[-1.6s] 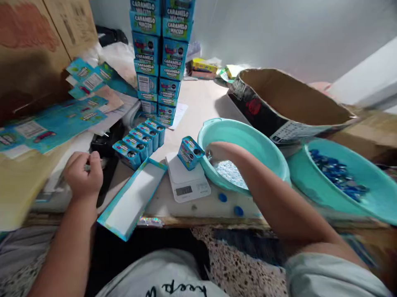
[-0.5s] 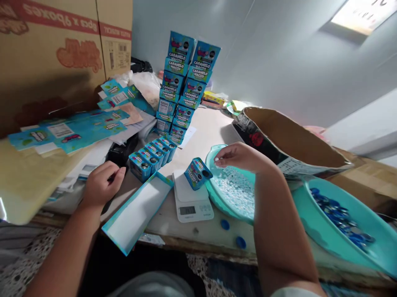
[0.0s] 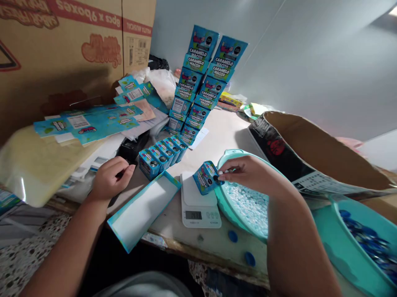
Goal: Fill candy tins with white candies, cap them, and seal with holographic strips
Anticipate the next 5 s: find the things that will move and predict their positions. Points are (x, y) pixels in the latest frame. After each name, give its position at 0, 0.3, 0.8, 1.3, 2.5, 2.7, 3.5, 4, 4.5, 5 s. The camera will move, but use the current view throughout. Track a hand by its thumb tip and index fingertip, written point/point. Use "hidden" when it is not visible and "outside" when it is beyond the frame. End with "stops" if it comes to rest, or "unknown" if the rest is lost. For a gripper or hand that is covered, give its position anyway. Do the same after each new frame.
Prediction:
right hand: (216, 177)/(219, 178) (215, 178)/(218, 178) (214, 179)/(215, 175) (215, 180)/(216, 176) (224, 176)/(225, 178) (215, 187)/(218, 186) (226, 182)/(225, 180) (222, 170)/(223, 167) (224, 175)/(224, 171) (225, 175)/(225, 172)

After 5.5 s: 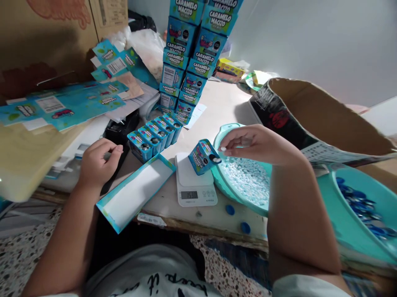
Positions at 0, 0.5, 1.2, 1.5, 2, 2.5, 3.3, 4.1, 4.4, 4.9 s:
blue candy tin: (204, 157) (204, 157) (204, 157) (204, 157) (204, 157) (204, 157) (192, 148) (167, 145) hidden hidden
long blue cardboard display tray: (136, 192) (136, 192) (136, 192) (136, 192) (136, 192) (136, 192) (137, 190) (148, 168) (149, 168) (151, 168)
left hand: (120, 146)/(119, 157) (121, 147)/(119, 156) (122, 147)/(121, 156) (122, 147)/(120, 157) (125, 148)/(123, 157) (124, 147)/(122, 158) (140, 164)/(131, 169) (144, 164)/(143, 163) unknown
right hand: (222, 154)/(222, 151) (221, 151)/(222, 150) (230, 139)/(228, 143) (196, 215)/(194, 227) (195, 216)/(190, 221) (253, 162)/(248, 152) (191, 148)/(194, 131) (163, 141)/(156, 137) unknown

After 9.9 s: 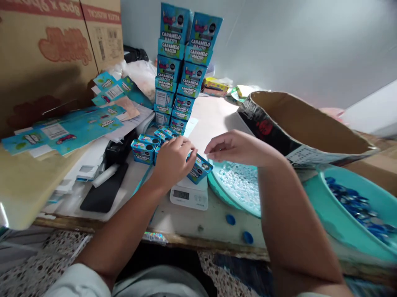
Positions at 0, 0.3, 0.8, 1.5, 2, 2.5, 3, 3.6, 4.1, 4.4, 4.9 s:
blue candy tin: (199, 167) (199, 167) (199, 167) (199, 167) (199, 167) (199, 167) (206, 167) (202, 169) (185, 169) (174, 159) (175, 162)
left hand: (194, 148)/(194, 150) (194, 149)/(194, 151) (195, 149)/(195, 151) (197, 151)/(196, 153) (200, 153)/(202, 148) (202, 156)/(204, 152) (211, 172)/(207, 161) (201, 175)/(205, 165) (171, 171)/(172, 153) (168, 166)/(173, 154) (171, 167)/(173, 156)
right hand: (207, 157)/(207, 157) (210, 166)/(209, 164) (206, 142)/(207, 146) (209, 141)/(209, 143) (207, 140)/(209, 142) (208, 140)/(209, 143) (207, 140)/(209, 142) (209, 140)/(209, 143) (210, 138)/(208, 140) stops

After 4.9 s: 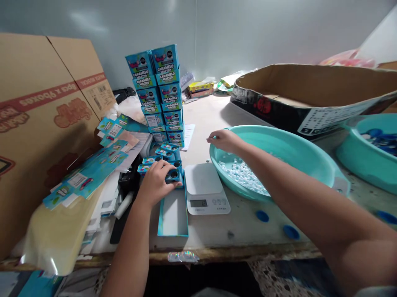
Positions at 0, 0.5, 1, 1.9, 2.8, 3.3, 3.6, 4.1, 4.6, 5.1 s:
blue candy tin: (144, 170) (144, 170) (149, 167) (197, 174) (199, 170) stops
left hand: (178, 181)/(176, 170) (170, 168)/(165, 156) (155, 172)/(154, 171) (197, 180)/(205, 181) (182, 173)/(183, 156) (174, 170)/(172, 161) (174, 170)/(172, 162) (175, 171)/(173, 162) stops
right hand: (207, 140)/(207, 143) (205, 139)/(208, 144) (206, 139)/(208, 143) (205, 139)/(208, 143) (205, 140)/(207, 143) (206, 141)/(207, 144) (206, 141)/(208, 144) (229, 166)/(228, 161) (225, 171)/(229, 166) (200, 160)/(203, 157)

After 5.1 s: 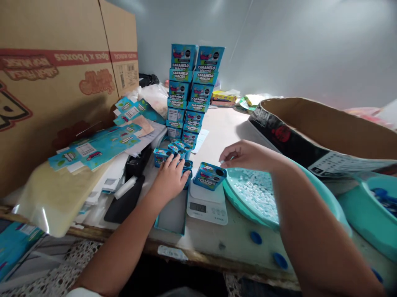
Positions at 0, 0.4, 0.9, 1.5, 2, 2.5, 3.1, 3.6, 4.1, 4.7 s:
right hand: (217, 166)/(219, 164) (217, 173)/(218, 170) (217, 173)/(216, 169) (236, 165)/(242, 166) unknown

